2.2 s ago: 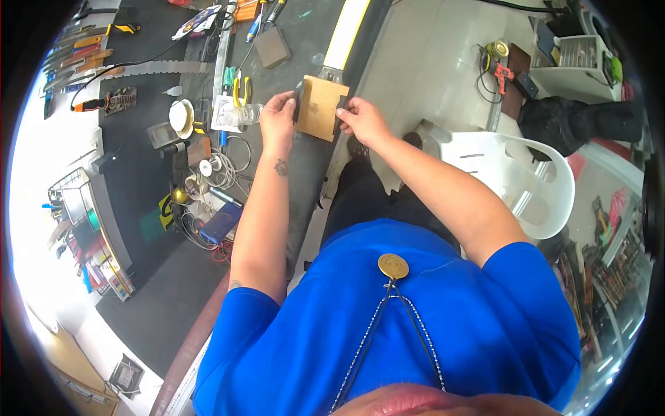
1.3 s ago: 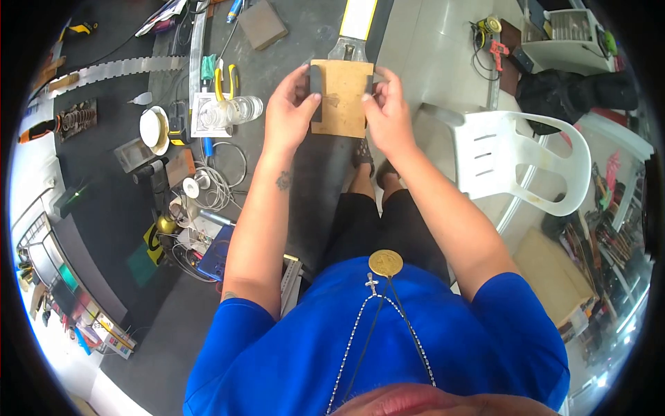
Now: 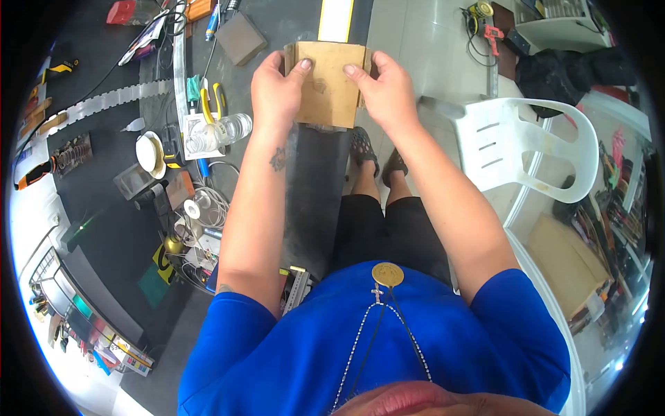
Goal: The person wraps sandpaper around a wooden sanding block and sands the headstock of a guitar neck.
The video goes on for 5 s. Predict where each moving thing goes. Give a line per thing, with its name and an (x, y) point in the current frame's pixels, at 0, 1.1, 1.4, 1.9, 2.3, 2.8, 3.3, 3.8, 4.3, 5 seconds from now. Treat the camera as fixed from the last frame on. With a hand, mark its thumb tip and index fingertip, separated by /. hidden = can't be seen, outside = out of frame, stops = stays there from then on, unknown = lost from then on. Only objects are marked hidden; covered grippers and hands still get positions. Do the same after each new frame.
wooden sanding block with sandpaper: (328, 84) (325, 123) (324, 113) (321, 110) (321, 124) (282, 116) (330, 100) (296, 133) (313, 96) (313, 69)
gray guitar with taped neck: (337, 15) (337, 15) (337, 15) (337, 15) (337, 15) (337, 15) (337, 15) outside outside outside
left hand: (309, 62)/(300, 62) (305, 101)/(299, 93) (304, 96)/(298, 88) (354, 138)/(311, 102) (348, 141)/(309, 121) (317, 121)/(275, 108) (364, 96)/(324, 88) (332, 127)/(291, 130) (346, 102)/(307, 85) (347, 77)/(308, 52)
right hand: (346, 67)/(358, 67) (344, 104)/(357, 102) (343, 100)/(359, 100) (336, 105)/(346, 105) (335, 128)/(348, 117) (359, 60)/(353, 48) (360, 16)/outside (311, 6)/(281, 54) (279, 20)/(255, 89) (272, 24)/(257, 97)

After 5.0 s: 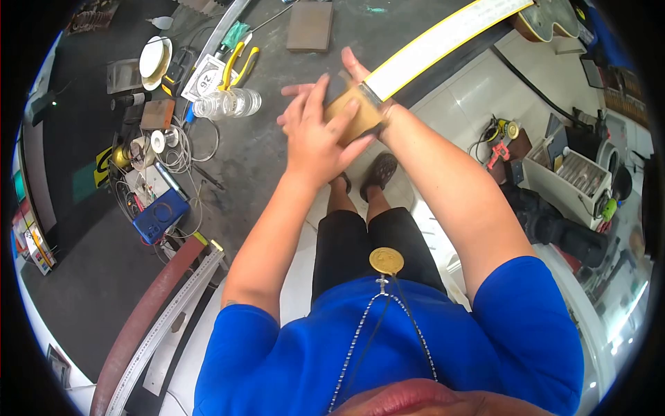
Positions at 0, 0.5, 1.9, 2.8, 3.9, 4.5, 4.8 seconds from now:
wooden sanding block with sandpaper: (348, 114) (349, 128) (323, 159) (348, 114) (323, 146) (308, 152) (321, 131)
gray guitar with taped neck: (457, 29) (466, 34) (447, 51) (440, 44) (438, 45) (460, 12) (470, 13)
left hand: (366, 139)/(357, 101) (367, 151)/(360, 113) (334, 185)/(331, 153) (368, 140)/(363, 102) (344, 170)/(330, 136) (333, 174)/(318, 137) (336, 167)/(319, 128)
right hand: (350, 46)/(284, 94) (323, 63)/(286, 116) (313, 76)/(311, 132) (364, 66)/(330, 105) (358, 73)/(329, 108) (343, 86)/(315, 119) (353, 80)/(321, 120)

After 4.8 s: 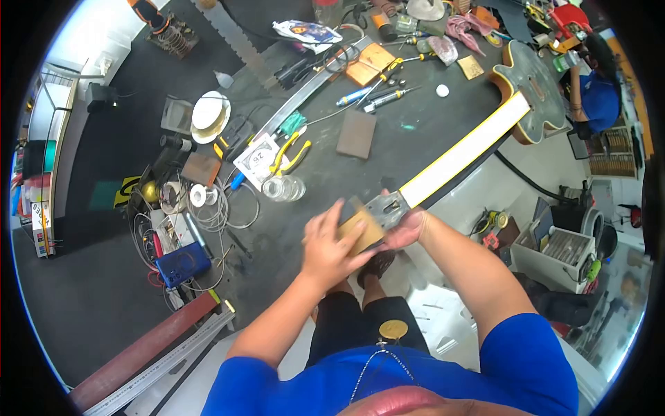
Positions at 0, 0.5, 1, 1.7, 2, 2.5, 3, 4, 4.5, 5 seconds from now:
wooden sanding block with sandpaper: (359, 228) (345, 238) (382, 209) (378, 213) (351, 232) (381, 207) (339, 239) (378, 205) (291, 278) (290, 285)
gray guitar with taped neck: (480, 139) (474, 144) (470, 141) (461, 146) (455, 150) (456, 149) (449, 152) (455, 146) (471, 135) (477, 135)
left hand: (364, 257)/(361, 226) (356, 257)/(353, 231) (389, 232)/(393, 201) (387, 233)/(391, 204) (359, 254)/(358, 227) (389, 228)/(392, 197) (351, 256)/(348, 228) (385, 227)/(389, 197) (308, 294)/(290, 271) (311, 304)/(292, 278)
right hand: (384, 187)/(354, 216) (383, 186)/(353, 215) (385, 186)/(357, 209) (380, 184)/(355, 207) (381, 185)/(355, 210) (382, 186)/(357, 205) (376, 187)/(350, 210) (382, 185)/(355, 205) (375, 185)/(345, 210) (406, 231)/(403, 237)

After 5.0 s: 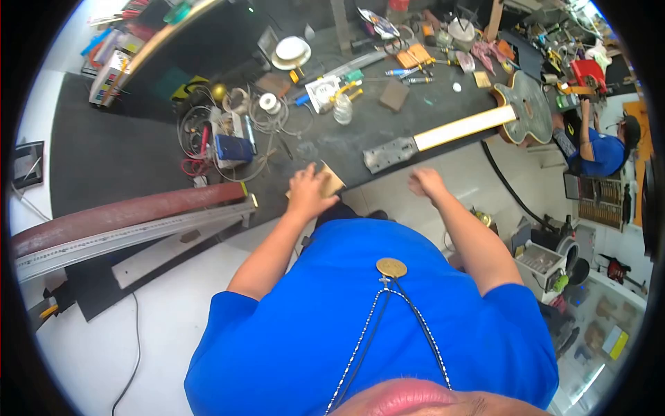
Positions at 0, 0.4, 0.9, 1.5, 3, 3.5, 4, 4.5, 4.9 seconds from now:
wooden sanding block with sandpaper: (322, 181) (334, 163) (324, 172) (322, 183) (311, 177) stops
left hand: (334, 200)/(327, 175) (346, 182)/(347, 157) (341, 181)/(327, 161) (339, 194)/(321, 176) (403, 149)/(400, 139) (511, 135)/(513, 125) (511, 101)/(508, 97) (522, 101)/(518, 98) (525, 60)/(511, 47)
right hand: (413, 168)/(409, 176) (429, 229)/(434, 232) (464, 184)/(465, 188) (448, 167)/(451, 168) (461, 201)/(462, 203) (524, 195)/(524, 201) (515, 212)/(517, 217) (553, 143)/(550, 143) (553, 90)/(548, 89)

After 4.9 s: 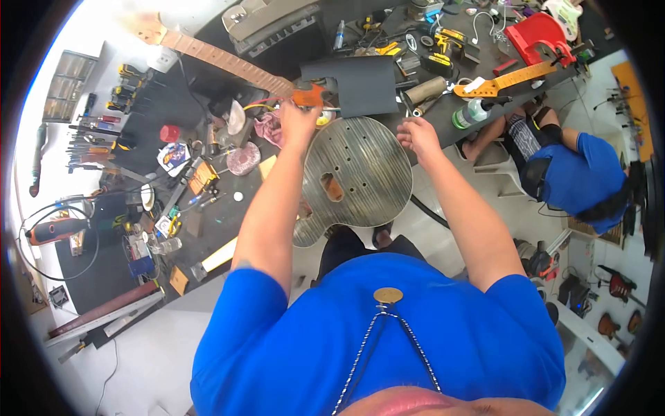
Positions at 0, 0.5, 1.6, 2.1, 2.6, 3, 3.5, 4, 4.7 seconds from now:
gray guitar with taped neck: (301, 211) (301, 211) (250, 230) (252, 229) (250, 230) (247, 228) (244, 229) (245, 232) (239, 237)
orange-brown wooden block: (308, 97) (291, 96) (233, 258) (238, 252) (230, 254) (231, 248) (240, 244) (247, 242) (253, 240)
left hand: (321, 107)/(296, 98) (303, 109)/(267, 111) (237, 259)/(221, 270) (239, 255)/(224, 262) (224, 258)/(222, 260) (223, 257)/(223, 257) (238, 253)/(236, 255) (242, 248)/(241, 253) (254, 241)/(252, 244)
right hand: (405, 122)/(401, 120) (446, 187)/(443, 186) (266, 238)/(258, 223) (268, 238)/(259, 223) (263, 240)/(254, 222) (261, 241)/(252, 221) (261, 240)/(253, 221) (266, 238)/(260, 223) (265, 239)/(260, 221)

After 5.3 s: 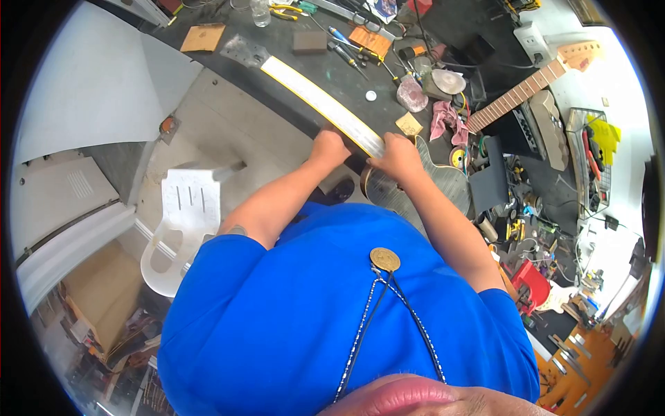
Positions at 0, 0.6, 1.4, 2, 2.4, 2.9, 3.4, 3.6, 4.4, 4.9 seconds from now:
wooden sanding block with sandpaper: (203, 38) (203, 38) (203, 38) (206, 40) (239, 43) (239, 43) (238, 45) (250, 48) (244, 43) (258, 50)
gray guitar with taped neck: (339, 114) (345, 116) (329, 104) stops
left hand: (351, 143)/(344, 128) (354, 154)/(352, 128) (214, 61)/(200, 60) (192, 51)/(209, 30) (240, 52)/(237, 33) (249, 50)/(239, 35) (247, 52)/(242, 37) (253, 59)/(252, 44) (251, 55)/(253, 40) (259, 64)/(266, 47)
right hand: (372, 162)/(386, 145) (373, 163)/(389, 140) (357, 144)/(369, 126) (360, 146)/(370, 125) (360, 146)/(369, 125) (352, 139)/(365, 121) (351, 141)/(364, 125) (353, 138)/(366, 122) (351, 140)/(364, 124) (354, 135)/(367, 120)

